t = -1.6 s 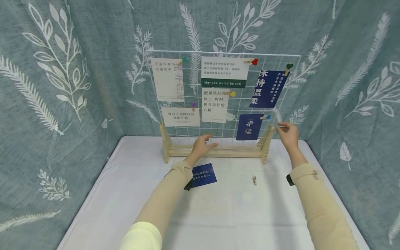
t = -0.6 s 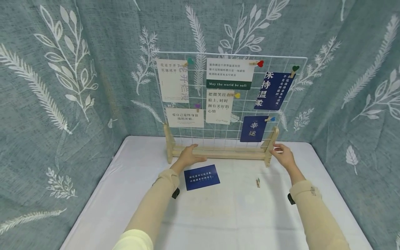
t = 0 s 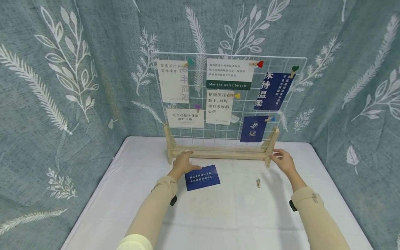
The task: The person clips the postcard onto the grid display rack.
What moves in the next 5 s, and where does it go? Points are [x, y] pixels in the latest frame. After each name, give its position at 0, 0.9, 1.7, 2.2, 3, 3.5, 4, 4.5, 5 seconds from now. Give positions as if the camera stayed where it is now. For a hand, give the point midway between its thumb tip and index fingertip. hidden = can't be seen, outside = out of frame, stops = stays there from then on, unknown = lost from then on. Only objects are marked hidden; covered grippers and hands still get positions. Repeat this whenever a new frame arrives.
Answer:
left hand: [189, 158] [185, 174] [185, 177] [185, 176] [185, 175] [187, 176] [186, 178] [187, 178] [190, 181]
right hand: [261, 152] [256, 159] [255, 166] [255, 171] [252, 174] [258, 173] [259, 174] [258, 176] [253, 177]

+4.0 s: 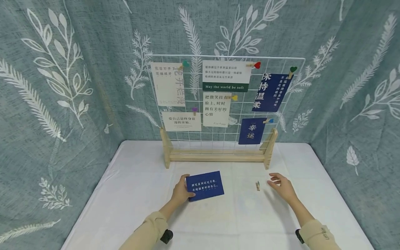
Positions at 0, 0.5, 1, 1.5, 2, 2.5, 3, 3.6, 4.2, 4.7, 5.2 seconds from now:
navy postcard with two lines of white text: [205, 186] [207, 185] [208, 184] [205, 182] [203, 177] [203, 172] [204, 170] [207, 168] [209, 159] [212, 156] [213, 153]
left hand: [184, 182] [185, 182] [188, 186] [185, 183] [182, 179] [182, 173] [184, 172] [186, 169] [188, 162] [191, 158] [192, 155]
right hand: [259, 177] [257, 179] [252, 180] [251, 180] [249, 177] [249, 181] [251, 184] [247, 188] [247, 185] [244, 181] [241, 178]

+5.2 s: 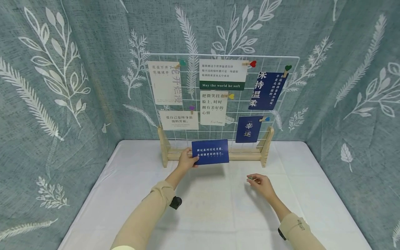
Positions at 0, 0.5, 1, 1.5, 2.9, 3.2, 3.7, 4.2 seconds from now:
navy postcard with two lines of white text: [211, 152] [210, 150] [210, 148] [210, 146] [207, 141] stops
wooden clothespin with green heart: [252, 179] [247, 176] [242, 165] [237, 144] [227, 130] stops
left hand: [190, 154] [191, 152] [190, 148] [190, 146] [187, 140] [189, 141] [188, 140] [182, 138]
right hand: [238, 176] [237, 175] [233, 162] [229, 145] [220, 127] stops

